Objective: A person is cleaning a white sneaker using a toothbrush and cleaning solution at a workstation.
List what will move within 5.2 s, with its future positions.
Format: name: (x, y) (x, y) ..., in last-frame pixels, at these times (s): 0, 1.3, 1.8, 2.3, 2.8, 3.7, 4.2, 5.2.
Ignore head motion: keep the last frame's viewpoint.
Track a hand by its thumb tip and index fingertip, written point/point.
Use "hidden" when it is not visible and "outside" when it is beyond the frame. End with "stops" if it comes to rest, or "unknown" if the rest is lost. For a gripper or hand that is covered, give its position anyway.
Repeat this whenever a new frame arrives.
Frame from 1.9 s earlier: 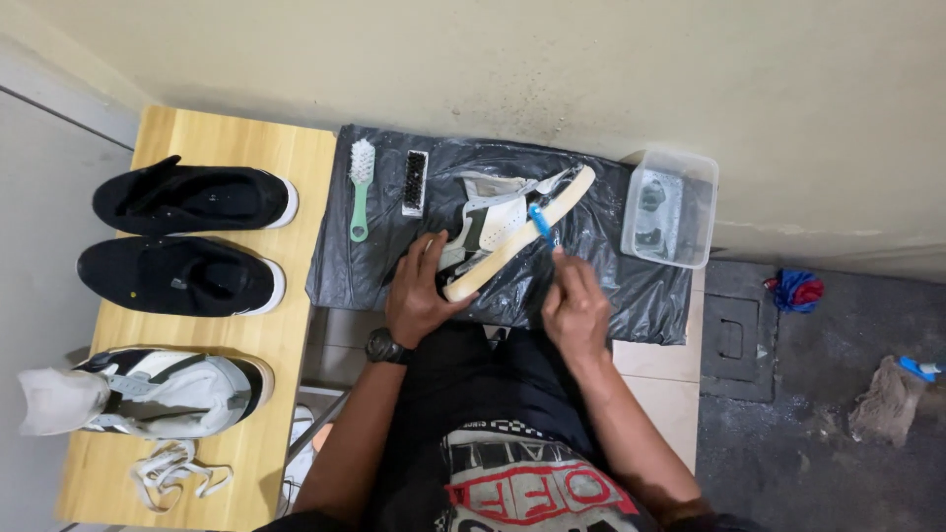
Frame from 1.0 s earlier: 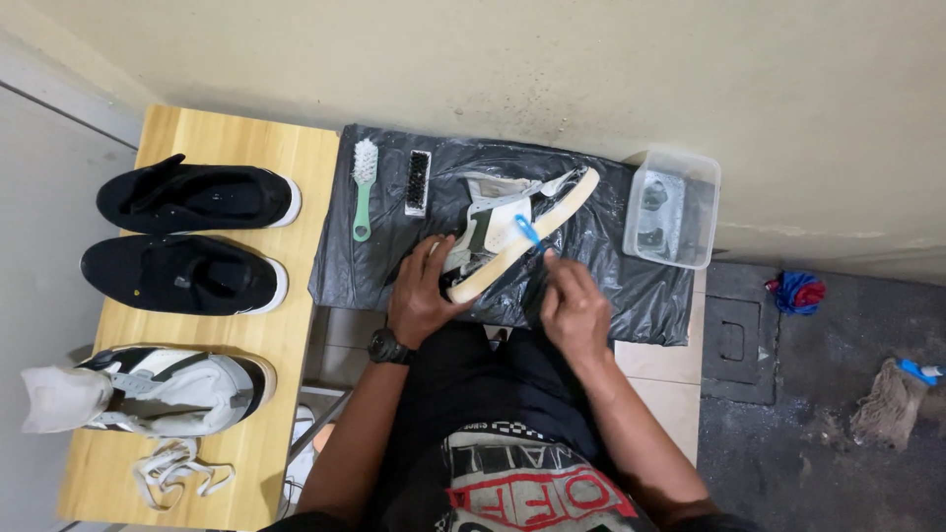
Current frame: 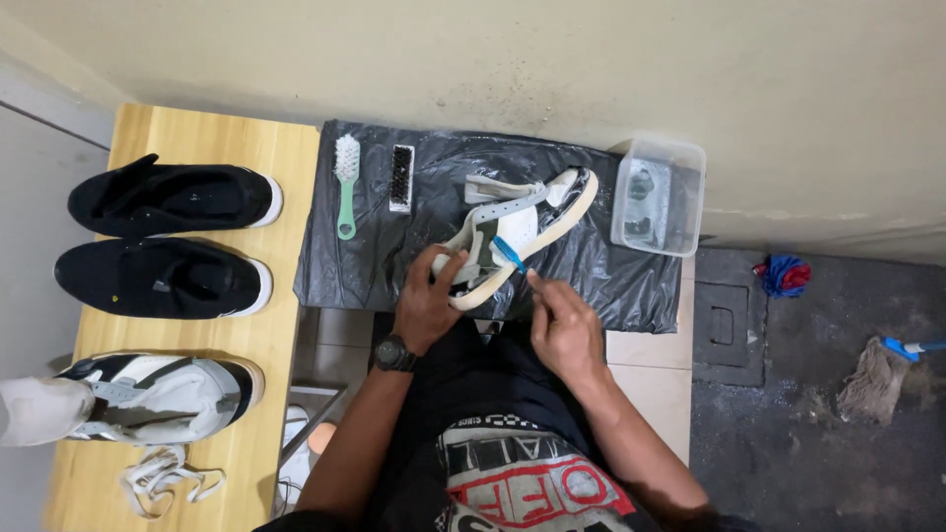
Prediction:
blue toothbrush: (516, 260) (529, 240) (659, 199) (654, 193) (510, 263) (492, 270) (523, 224) (517, 230)
left hand: (470, 284)/(467, 251) (463, 275)/(479, 254) (477, 280)/(463, 240) (480, 286)/(464, 241) (486, 289)/(454, 239) (489, 290)/(451, 241) (492, 292)/(458, 246) (493, 291)/(458, 245)
right hand: (536, 297)/(523, 282) (551, 279)/(536, 261) (669, 241)/(665, 219) (671, 221)/(659, 207) (536, 299)/(518, 284) (522, 308)/(504, 288) (548, 264)/(531, 245) (552, 263)/(528, 246)

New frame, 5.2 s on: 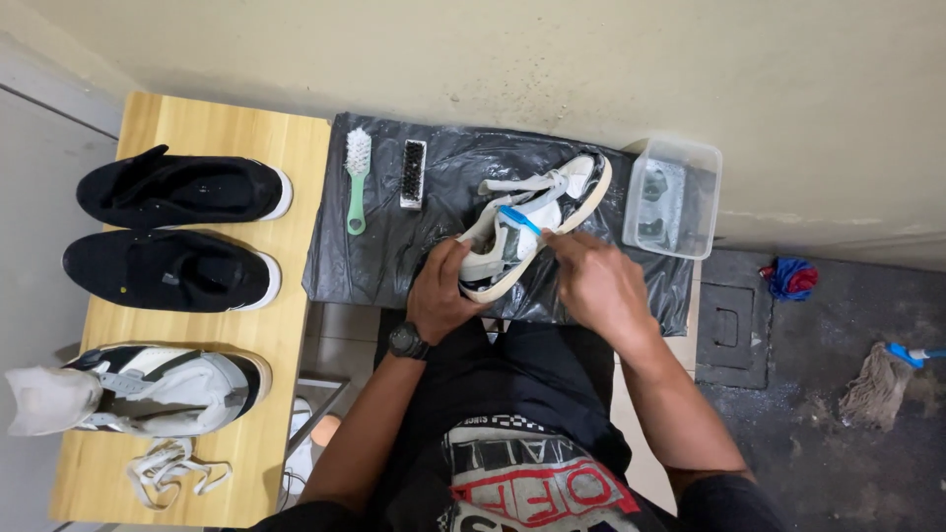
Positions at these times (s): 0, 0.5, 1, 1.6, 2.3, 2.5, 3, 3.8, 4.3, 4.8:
blue toothbrush: (531, 226) (597, 202) (589, 208) (602, 196) (579, 223) (535, 259) (554, 236) (517, 263) (518, 256) (533, 230)
right hand: (566, 260)/(542, 242) (640, 225)/(620, 216) (618, 253)/(599, 224) (632, 224)/(613, 207) (594, 275)/(582, 248) (558, 306)/(542, 281) (576, 270)/(562, 254) (549, 305)/(525, 281) (561, 293)/(530, 269) (565, 267)/(542, 250)

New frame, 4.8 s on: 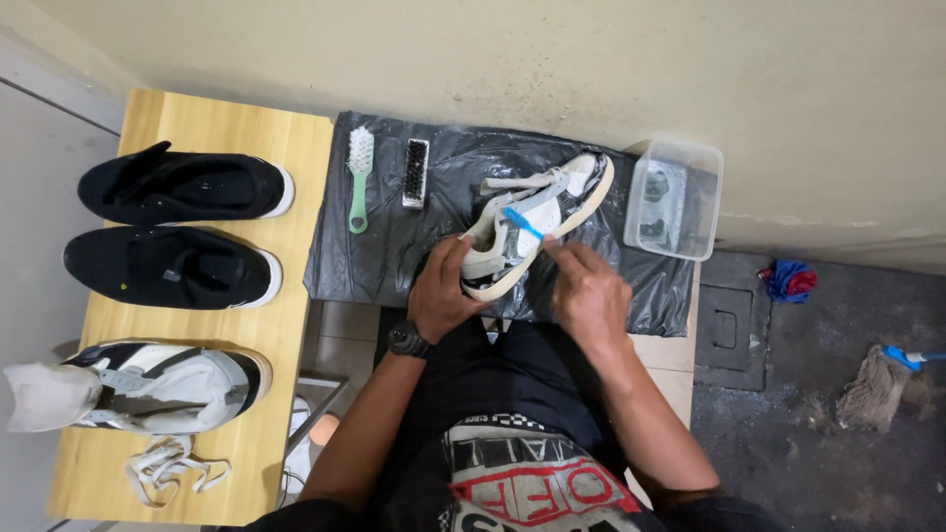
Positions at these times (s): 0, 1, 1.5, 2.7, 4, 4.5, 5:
white sneaker with dark panels and cream sole: (535, 220) (532, 218) (529, 213) (528, 211) (527, 210) (524, 205) (527, 238)
blue toothbrush: (532, 231) (548, 243) (547, 236) (593, 184) (562, 222) (531, 261) (533, 309)
left hand: (501, 289)/(471, 235) (500, 286)/(459, 228) (502, 282)/(452, 222) (499, 284)/(456, 229) (494, 283)/(455, 227) (500, 279)/(451, 220) (529, 311)/(496, 250)
right hand: (564, 267)/(541, 250) (573, 285)/(554, 262) (560, 274)/(550, 268) (611, 230)/(600, 205) (573, 261)/(567, 245) (543, 291)/(537, 274) (552, 325)/(545, 318)

